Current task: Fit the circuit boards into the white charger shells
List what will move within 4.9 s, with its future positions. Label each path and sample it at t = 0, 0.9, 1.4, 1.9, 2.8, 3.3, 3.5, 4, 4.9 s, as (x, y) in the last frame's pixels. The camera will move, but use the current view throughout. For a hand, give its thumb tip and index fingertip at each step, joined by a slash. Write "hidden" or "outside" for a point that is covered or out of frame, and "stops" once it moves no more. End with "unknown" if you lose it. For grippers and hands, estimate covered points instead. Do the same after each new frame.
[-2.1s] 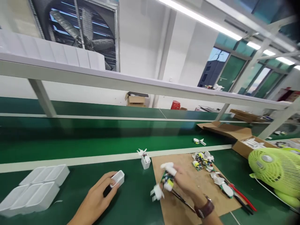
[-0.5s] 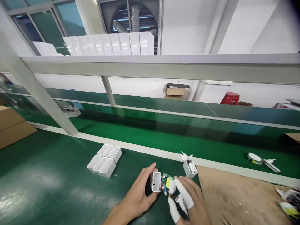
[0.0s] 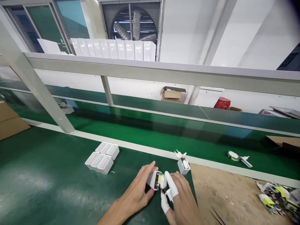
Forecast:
white charger shell: (154, 180) (155, 180) (158, 183) (158, 184) (159, 180) (159, 181) (162, 181) (158, 174) (172, 165)
circuit board with plug cap: (161, 182) (162, 181) (162, 183) (162, 183) (158, 176) (157, 174) (168, 168) (159, 169) (173, 161)
circuit board with plug cap: (233, 156) (233, 156) (233, 156) (233, 156) (233, 156) (233, 156) (233, 156) (233, 156) (171, 143)
left hand: (149, 186)/(154, 163) (151, 187)/(155, 163) (154, 190)/(158, 164) (155, 191)/(158, 165) (156, 182)/(154, 162) (154, 172)/(157, 170) (161, 189)/(154, 161) (158, 179)/(153, 156) (102, 167)/(101, 166)
right hand: (170, 194)/(165, 177) (169, 191)/(168, 173) (168, 192)/(168, 172) (170, 193)/(166, 175) (168, 191)/(159, 183) (163, 189)/(157, 182) (167, 180)/(160, 175) (184, 172)/(183, 163) (175, 140)/(176, 138)

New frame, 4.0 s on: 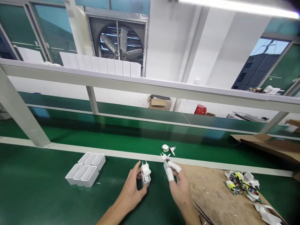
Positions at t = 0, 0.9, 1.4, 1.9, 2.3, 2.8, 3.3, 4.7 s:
white charger shell: (146, 178) (159, 167) stops
circuit board with plug cap: (146, 173) (159, 163) stops
white charger shell: (90, 176) (89, 176) (134, 179) (145, 183) (141, 187) (142, 186) (144, 184) (149, 186)
circuit board with plug cap: (165, 148) (157, 147) (202, 180) (187, 185) (153, 191) (150, 179) (152, 168) (146, 172)
left hand: (146, 183)/(141, 161) (87, 179)/(86, 178) (133, 185)/(127, 190) (149, 193)/(149, 175) (144, 201)/(144, 172) (139, 199)/(141, 169) (141, 190)/(144, 167) (147, 188)/(144, 166)
right hand: (168, 172)/(168, 164) (161, 144)/(162, 143) (209, 188)/(203, 180) (184, 180)/(179, 174) (162, 202)/(161, 186) (164, 198)/(159, 180) (161, 195)/(157, 177) (157, 194)/(149, 185)

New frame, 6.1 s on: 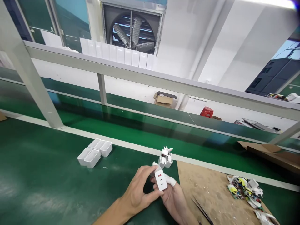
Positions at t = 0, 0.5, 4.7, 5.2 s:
white charger shell: (160, 179) (147, 166) (159, 159) (159, 159)
circuit board with plug cap: (156, 166) (152, 162) (159, 155) (159, 155)
white charger shell: (106, 148) (106, 148) (106, 148) (143, 169)
circuit board with plug cap: hidden hidden (176, 170) (167, 191)
left hand: (158, 189)/(156, 167) (147, 172)/(145, 151) (188, 200)/(194, 189) (146, 181)/(154, 161)
right hand: (164, 176)/(158, 174) (165, 171)/(163, 164) outside/(286, 219) (170, 203)/(162, 190)

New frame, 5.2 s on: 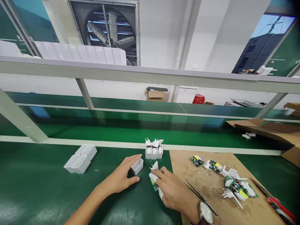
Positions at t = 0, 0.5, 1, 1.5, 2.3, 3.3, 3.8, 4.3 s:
white charger shell: (137, 166) (137, 173) (138, 173) (139, 172) (140, 173) (142, 174) (144, 174) (145, 174)
circuit board with plug cap: (155, 181) (151, 182) (142, 164) (141, 167) (142, 166) (141, 169) (138, 168) (136, 167)
left hand: (136, 176)/(141, 156) (136, 182)/(139, 168) (135, 182)/(136, 158) (138, 176)/(138, 156) (138, 177)/(139, 156) (140, 180)/(141, 159) unknown
right hand: (160, 191)/(152, 181) (163, 193)/(152, 173) (153, 175)/(149, 158) (154, 178)/(147, 160) (152, 176)/(149, 156) (151, 178)/(147, 160) unknown

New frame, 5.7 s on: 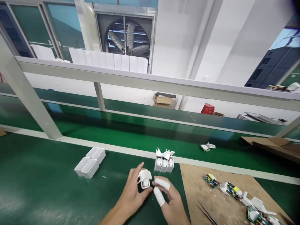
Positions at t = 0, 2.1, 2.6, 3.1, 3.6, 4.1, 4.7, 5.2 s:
white charger shell: (145, 181) (119, 125) stops
white charger shell: (90, 168) (91, 167) (131, 174) (141, 182) (143, 181) (148, 175) (148, 181) (150, 181)
circuit board with plug cap: (205, 148) (205, 148) (178, 142) (154, 158) (157, 182) (167, 176) (169, 164) (163, 169)
left hand: (146, 184)/(143, 163) (95, 155)/(88, 154) (133, 178)/(129, 182) (143, 192)/(141, 183) (145, 193)/(146, 167) (149, 186)/(148, 160) (147, 191)/(153, 172) (148, 183)/(155, 168)
right hand: (158, 188)/(155, 181) (157, 186)/(155, 175) (178, 153)/(173, 143) (165, 154)/(161, 154) (165, 191)/(161, 177) (169, 190)/(168, 172) (171, 188)/(171, 171) (167, 193)/(164, 173)

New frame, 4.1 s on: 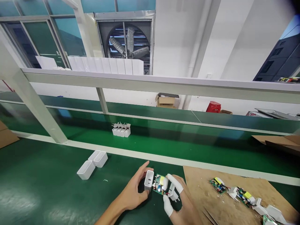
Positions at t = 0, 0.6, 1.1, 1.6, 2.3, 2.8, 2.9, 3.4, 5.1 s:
white charger shell: (149, 179) (150, 184) (151, 184) (153, 185) (156, 187) (156, 181) (155, 183) (155, 181) (177, 168)
circuit board with plug cap: (161, 184) (164, 180) (158, 185) (159, 184) (158, 185) (153, 175) (152, 179) (152, 177) (177, 161)
circuit board with plug cap: (218, 185) (218, 185) (218, 185) (218, 185) (218, 185) (218, 185) (218, 185) (218, 185) (173, 199)
left hand: (150, 191)/(149, 163) (149, 196)/(154, 175) (149, 187)/(156, 172) (149, 189)/(157, 174) (153, 193)/(159, 176) (154, 192)/(148, 164) (155, 198)/(147, 164) (152, 183)/(155, 174) unknown
right hand: (170, 195)/(169, 176) (173, 193)/(172, 175) (168, 199)/(164, 178) (169, 196)/(164, 177) (165, 195)/(164, 178) (167, 194)/(157, 183) (168, 195)/(157, 186) (163, 192)/(155, 181) (177, 213)/(173, 191)

